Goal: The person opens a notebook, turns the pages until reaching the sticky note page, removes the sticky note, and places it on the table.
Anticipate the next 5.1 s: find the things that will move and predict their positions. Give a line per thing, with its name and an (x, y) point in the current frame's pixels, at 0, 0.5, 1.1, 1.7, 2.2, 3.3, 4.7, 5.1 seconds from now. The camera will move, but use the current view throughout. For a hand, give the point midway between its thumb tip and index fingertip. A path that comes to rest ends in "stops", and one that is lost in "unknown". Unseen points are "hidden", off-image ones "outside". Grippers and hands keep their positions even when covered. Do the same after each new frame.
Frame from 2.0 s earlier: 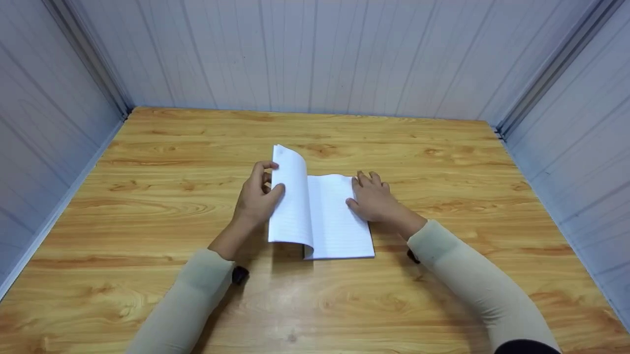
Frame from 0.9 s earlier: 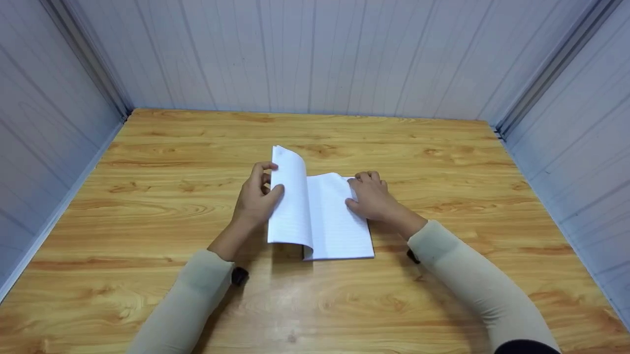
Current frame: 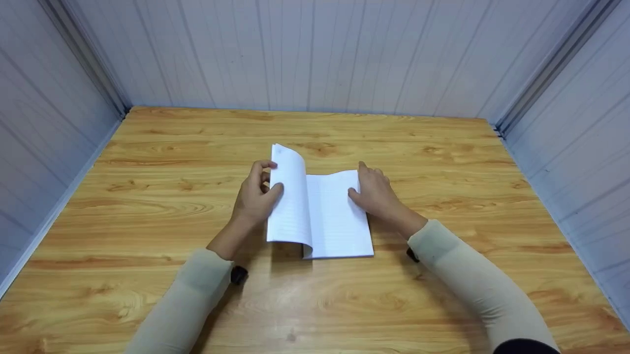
right hand: (352, 173) (345, 175) (328, 188) (327, 194) (323, 197) (316, 204) (334, 183) (345, 184)

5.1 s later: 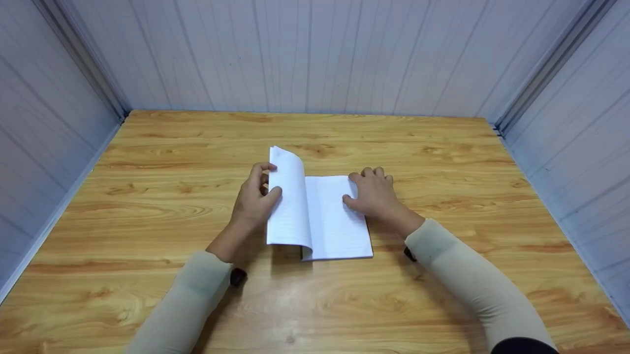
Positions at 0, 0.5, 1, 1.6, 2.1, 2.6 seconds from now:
right hand: (343, 185) (343, 187) (343, 187) (342, 187) (341, 182) (350, 170)

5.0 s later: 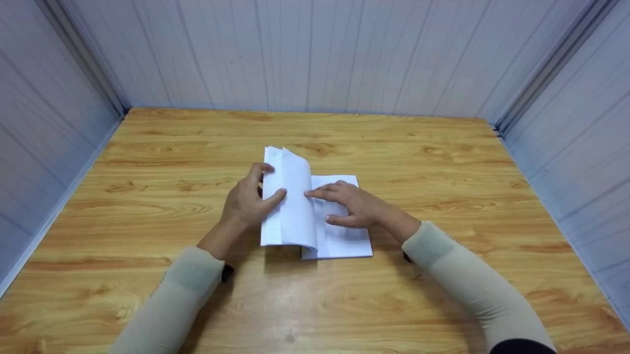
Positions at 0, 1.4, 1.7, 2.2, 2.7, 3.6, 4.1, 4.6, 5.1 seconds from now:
right hand: (313, 204) (340, 186) (340, 186) (339, 186) (336, 187) (338, 173) (342, 173) (344, 168) (344, 177)

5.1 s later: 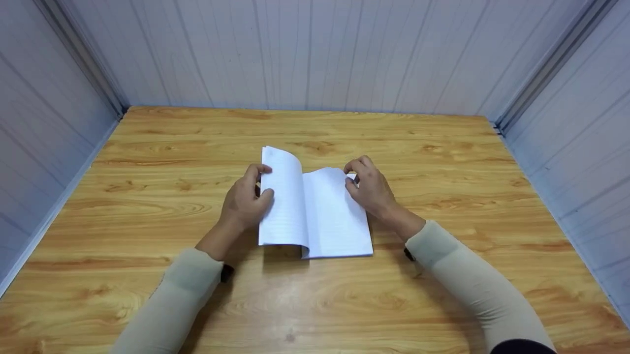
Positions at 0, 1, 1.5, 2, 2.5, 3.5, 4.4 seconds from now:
right hand: (344, 175) (318, 192) (314, 199) (312, 206) (330, 183) (341, 186) (338, 187)

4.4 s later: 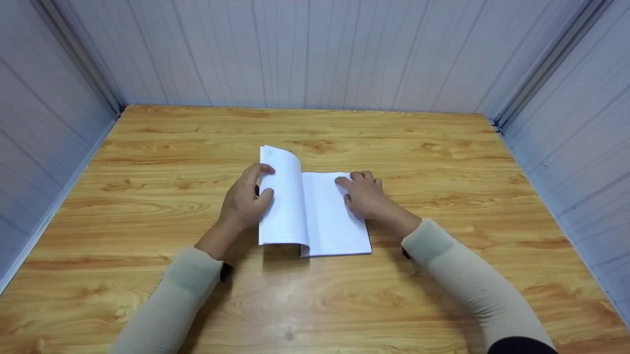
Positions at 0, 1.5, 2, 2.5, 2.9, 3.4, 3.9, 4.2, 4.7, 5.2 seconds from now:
left hand: (268, 179) (266, 178) (267, 178) (272, 173) (277, 169) (277, 171) (262, 168) (259, 168) (253, 169) (252, 168)
right hand: (337, 185) (345, 171) (348, 176) (331, 174) (313, 176) (301, 190) (341, 185) stops

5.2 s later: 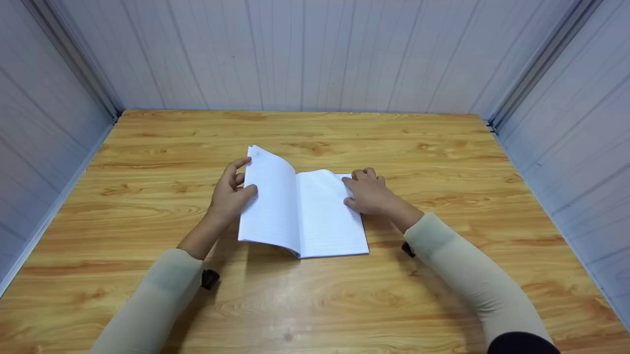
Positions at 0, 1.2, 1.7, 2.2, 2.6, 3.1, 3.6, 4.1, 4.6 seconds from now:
right hand: (340, 187) (337, 187) (335, 168) (314, 174) (298, 178) (283, 199) (303, 196) (334, 182) (332, 188)

